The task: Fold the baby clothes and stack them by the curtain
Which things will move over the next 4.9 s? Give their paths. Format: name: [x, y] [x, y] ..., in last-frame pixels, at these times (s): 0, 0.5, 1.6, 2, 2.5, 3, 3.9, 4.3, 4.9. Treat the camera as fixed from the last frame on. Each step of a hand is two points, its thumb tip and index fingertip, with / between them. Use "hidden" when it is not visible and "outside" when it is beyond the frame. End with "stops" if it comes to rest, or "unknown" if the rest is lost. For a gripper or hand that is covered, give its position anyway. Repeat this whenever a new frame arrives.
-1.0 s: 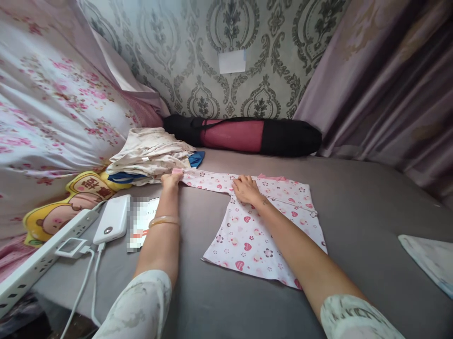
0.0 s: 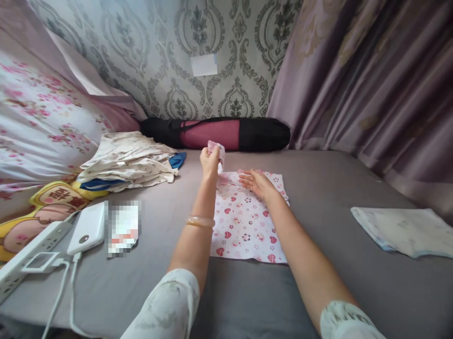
left hand: [218, 144]/[214, 151] [254, 169]/[254, 175] [225, 181]/[228, 173] [243, 183]/[244, 175] [241, 180]/[239, 173] [237, 180]/[235, 175] [228, 184]/[225, 176] [234, 195]/[231, 182] [244, 235]/[245, 216]
right hand: [249, 169]/[242, 172] [262, 170]/[251, 176] [279, 182]/[281, 177] [246, 185]/[244, 176] [249, 183]/[249, 174] [253, 182]/[253, 175] [268, 184]/[271, 176] [264, 197]/[264, 185] [259, 230]/[253, 213]

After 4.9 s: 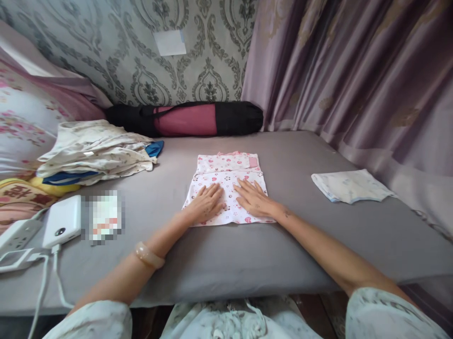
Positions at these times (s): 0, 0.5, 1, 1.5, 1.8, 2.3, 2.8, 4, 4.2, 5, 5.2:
white baby shirt with pink heart print: [228, 186] [228, 186] [228, 186] [228, 187] [227, 184] [227, 179] [227, 174] [226, 166] stops
left hand: [225, 206]/[225, 191] [226, 225]/[229, 207] [188, 223]/[197, 218] [186, 209]/[192, 207] [188, 201]/[191, 202] [191, 188]/[191, 189] [194, 167]/[191, 170] [198, 154]/[196, 155] [197, 157]/[192, 159] [202, 170]/[200, 166] [219, 165]/[219, 160]
right hand: [237, 200]/[232, 188] [233, 226]/[225, 208] [264, 224]/[254, 213] [276, 221]/[257, 213] [272, 215]/[258, 207] [264, 206]/[260, 195] [262, 167]/[261, 174] [255, 154]/[258, 159] [257, 155]/[260, 162] [258, 166]/[257, 162] [232, 164]/[230, 155]

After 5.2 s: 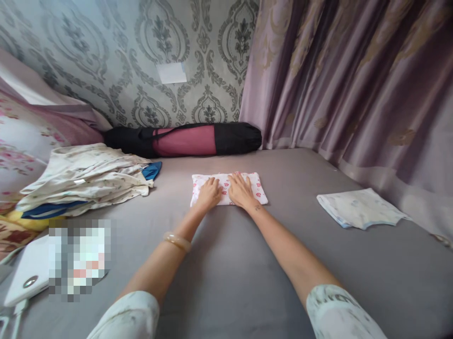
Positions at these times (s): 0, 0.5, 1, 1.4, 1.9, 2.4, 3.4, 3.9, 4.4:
left hand: [220, 187]/[219, 181] [224, 188]/[221, 180] [224, 186]/[222, 179] [222, 185]/[217, 178] [217, 184]/[211, 177] [210, 182]/[203, 176] [204, 180]/[197, 176] [198, 180]/[194, 176] [187, 178]/[188, 178]
right hand: [233, 186]/[231, 176] [227, 189]/[225, 179] [227, 186]/[225, 178] [231, 186]/[230, 176] [235, 184]/[235, 176] [243, 181]/[247, 173] [241, 181]/[245, 174] [232, 183]/[234, 176] [223, 183]/[226, 176]

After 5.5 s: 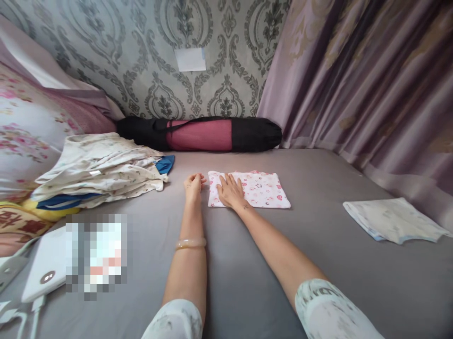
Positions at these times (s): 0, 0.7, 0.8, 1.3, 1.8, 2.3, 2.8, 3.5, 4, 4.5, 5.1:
white baby shirt with pink heart print: [247, 189] [247, 189] [247, 189] [247, 189] [247, 189] [247, 189] [247, 189] [247, 190] [247, 189] [256, 168] [252, 222]
left hand: [200, 175]/[201, 174] [199, 174]/[199, 174] [199, 174]/[199, 173] [212, 174]/[215, 173] [222, 178]/[224, 175] [230, 184]/[232, 179] [232, 182]/[231, 181] [224, 181]/[226, 175] [225, 182]/[226, 175] [221, 164]/[220, 158] [195, 245]/[217, 231]
right hand: [218, 185]/[220, 176] [206, 184]/[208, 175] [207, 184]/[209, 174] [221, 190]/[221, 180] [237, 187]/[238, 178] [253, 183]/[258, 174] [267, 179]/[264, 180] [264, 181]/[263, 176] [270, 180]/[268, 173] unknown

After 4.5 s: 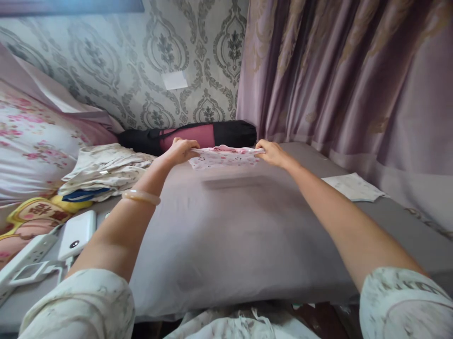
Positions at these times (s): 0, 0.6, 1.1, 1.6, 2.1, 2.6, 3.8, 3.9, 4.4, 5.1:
white baby shirt with pink heart print: [225, 156] [226, 199] stops
left hand: [198, 156]/[199, 152] [182, 218]/[200, 208] [214, 197]/[219, 190] [223, 192]/[220, 187] [212, 191]/[208, 185] [208, 191]/[203, 185] [221, 195]/[217, 188] [225, 197]/[220, 189] [209, 196]/[206, 189] [200, 200]/[202, 192]

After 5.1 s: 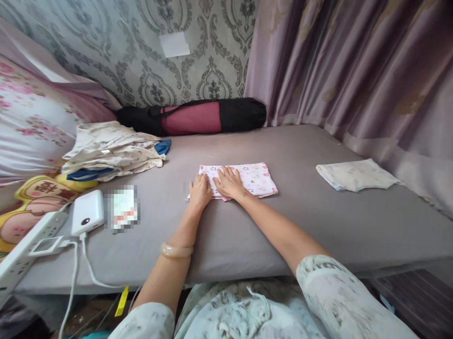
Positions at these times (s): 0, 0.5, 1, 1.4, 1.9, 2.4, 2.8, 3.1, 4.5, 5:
white baby shirt with pink heart print: [234, 181] [234, 181] [234, 181] [234, 181] [234, 181] [234, 181] [234, 181] [234, 181] [235, 183] [296, 166]
left hand: [207, 183]/[209, 175] [197, 180]/[200, 174] [192, 179]/[194, 173] [200, 180]/[203, 173] [209, 182]/[210, 176] [214, 184]/[210, 177] [214, 186]/[211, 178] [214, 186]/[211, 179] [210, 177]/[204, 179] [270, 156]/[263, 159]
right hand: [214, 178]/[218, 170] [206, 176]/[210, 170] [196, 178]/[197, 171] [209, 174]/[211, 167] [221, 174]/[223, 167] [231, 173]/[234, 167] [237, 173]/[241, 166] [244, 171]/[247, 166] [262, 175]/[269, 177] [326, 161]/[325, 166]

